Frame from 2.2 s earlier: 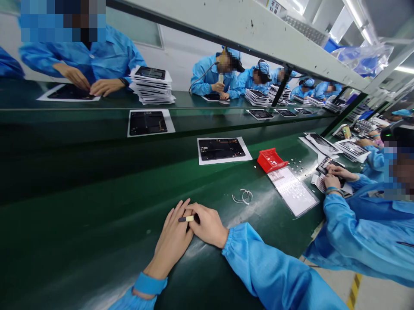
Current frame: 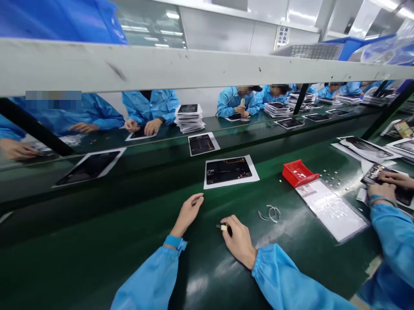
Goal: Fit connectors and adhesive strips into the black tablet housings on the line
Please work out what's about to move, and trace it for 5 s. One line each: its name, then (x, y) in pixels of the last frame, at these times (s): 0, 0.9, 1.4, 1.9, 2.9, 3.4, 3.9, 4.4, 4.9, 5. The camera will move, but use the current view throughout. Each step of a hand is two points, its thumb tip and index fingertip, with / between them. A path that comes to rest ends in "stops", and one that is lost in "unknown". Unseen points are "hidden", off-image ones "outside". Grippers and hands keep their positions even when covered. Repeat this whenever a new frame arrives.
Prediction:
black pry tool with cream band: (223, 227) (223, 225) (229, 228) (236, 223) (238, 230) (239, 229) (240, 229) (237, 228) (240, 226) (241, 227)
black tablet housing: (228, 170) (225, 171) (185, 253) (205, 278) stops
white protective sheet: (231, 172) (228, 174) (190, 257) (208, 276) stops
left hand: (202, 198)/(203, 194) (207, 176)/(209, 178) (182, 297)/(186, 281) outside (221, 229)/(220, 228) (216, 236)/(217, 238) (216, 237)/(216, 240) stops
right hand: (227, 230)/(220, 224) (227, 228)/(220, 226) (228, 227)/(223, 225) (233, 219)/(230, 224) (227, 235)/(229, 233) (228, 233)/(230, 232) (230, 232)/(230, 232) (226, 232)/(227, 233) (231, 230)/(231, 231) (232, 229)/(232, 231)

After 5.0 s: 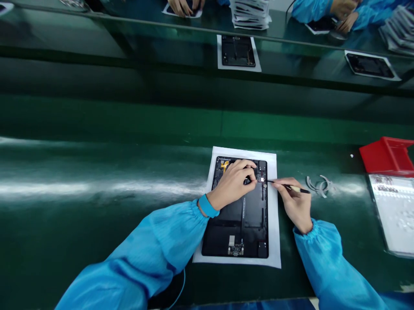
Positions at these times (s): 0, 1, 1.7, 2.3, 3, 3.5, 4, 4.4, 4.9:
black pry tool with cream band: (290, 187) (287, 186) (292, 186) (290, 197) (262, 231) (265, 236) (263, 236) (256, 248) (267, 223)
left hand: (254, 181)/(253, 184) (253, 181)/(253, 184) (256, 182)/(256, 182) (255, 192)/(252, 193) (252, 225)/(249, 224) (247, 223)/(258, 217) (245, 227)/(255, 227) (245, 235)/(253, 235) (235, 240)/(243, 229)
right hand: (277, 183)/(275, 184) (274, 185)/(273, 185) (280, 183)/(279, 184) (282, 192)/(269, 188) (258, 223)/(247, 211) (263, 228)/(257, 212) (270, 229)/(255, 215) (266, 237)/(252, 221) (276, 220)/(261, 216)

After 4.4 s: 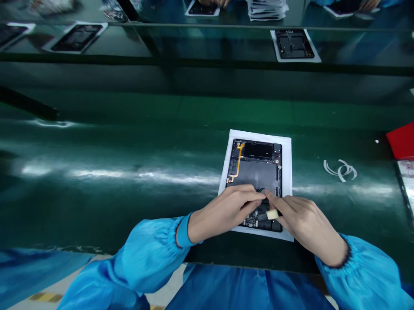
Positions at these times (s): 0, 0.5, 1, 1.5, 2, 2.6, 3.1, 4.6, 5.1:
black pry tool with cream band: (271, 214) (281, 196) (378, 182) (354, 195) (284, 197) stops
white adhesive backing strip: hidden (272, 190) (329, 174) hidden hidden hidden hidden hidden hidden
left hand: (260, 201)/(267, 205) (251, 205)/(258, 199) (229, 281)/(257, 287) (246, 187)/(253, 176) (261, 194)/(267, 192) (265, 202)/(272, 200) (270, 176)/(267, 173) (261, 181)/(262, 158) (265, 200)/(270, 175)
right hand: (281, 206)/(267, 192) (290, 195)/(276, 190) (362, 174)/(352, 179) (349, 192)/(349, 175) (290, 195)/(278, 188) (288, 196)/(276, 188) stops

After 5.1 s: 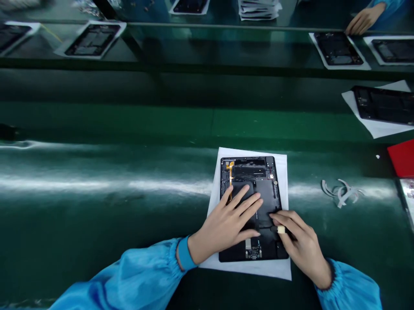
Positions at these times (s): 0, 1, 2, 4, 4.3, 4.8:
black pry tool with cream band: (280, 229) (281, 229) (290, 221) (280, 212) (281, 184) (271, 189)
black tablet housing: (252, 208) (252, 208) (252, 208) (208, 105) (198, 104) (198, 104)
white protective sheet: (248, 212) (248, 212) (248, 212) (205, 107) (193, 109) (193, 109)
black tablet housing: (386, 105) (386, 105) (386, 105) (386, 105) (386, 105) (338, 96)
white protective sheet: (382, 109) (382, 109) (382, 109) (382, 109) (382, 109) (335, 101)
left hand: (259, 233)/(264, 201) (256, 213)/(255, 186) (219, 205)/(214, 178) (202, 128)/(183, 103) (251, 179)/(257, 161) (263, 192)/(269, 179)
right hand: (284, 226)/(270, 218) (283, 226)/(270, 218) (291, 220)/(283, 210) (286, 214)/(277, 209) (289, 186)/(278, 183) (277, 105)/(284, 103)

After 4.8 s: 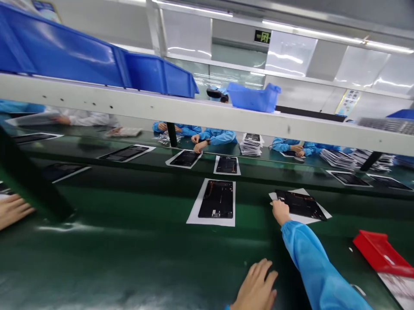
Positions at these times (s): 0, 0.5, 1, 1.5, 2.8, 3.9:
black pry tool with cream band: (283, 283) (276, 288) (267, 294) (308, 285) (298, 277) (294, 263)
black tablet housing: (300, 205) (288, 206) (260, 252) outside outside outside
white protective sheet: (300, 207) (288, 207) (264, 254) outside outside outside
left hand: (276, 295)/(278, 275) (278, 294)/(280, 273) (231, 235)/(241, 236) (230, 307)/(221, 270) (266, 277)/(269, 278) (267, 277)/(266, 280)
right hand: (271, 204)/(275, 204) (259, 201)/(261, 200) (276, 300)/(271, 297) (300, 280)/(288, 295) (285, 273)/(285, 279) (283, 264)/(284, 264)

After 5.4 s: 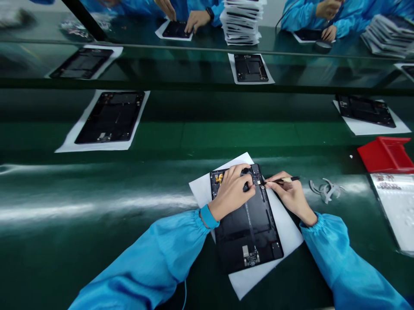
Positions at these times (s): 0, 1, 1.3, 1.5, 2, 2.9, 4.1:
black pry tool with cream band: (282, 180) (287, 191) (264, 237) (260, 293) (269, 304) (364, 208) (267, 236)
white adhesive backing strip: hidden hidden hidden hidden (256, 254) (343, 187) hidden
left hand: (250, 187)/(249, 189) (246, 191)/(245, 188) (251, 239)/(249, 241) (246, 275)/(242, 266) (256, 282)/(263, 277) unknown
right hand: (268, 183)/(268, 183) (282, 185)/(272, 191) (260, 231)/(247, 226) (266, 268)/(245, 257) (275, 286)/(257, 267) (350, 207)/(343, 197) (273, 230)/(257, 217)

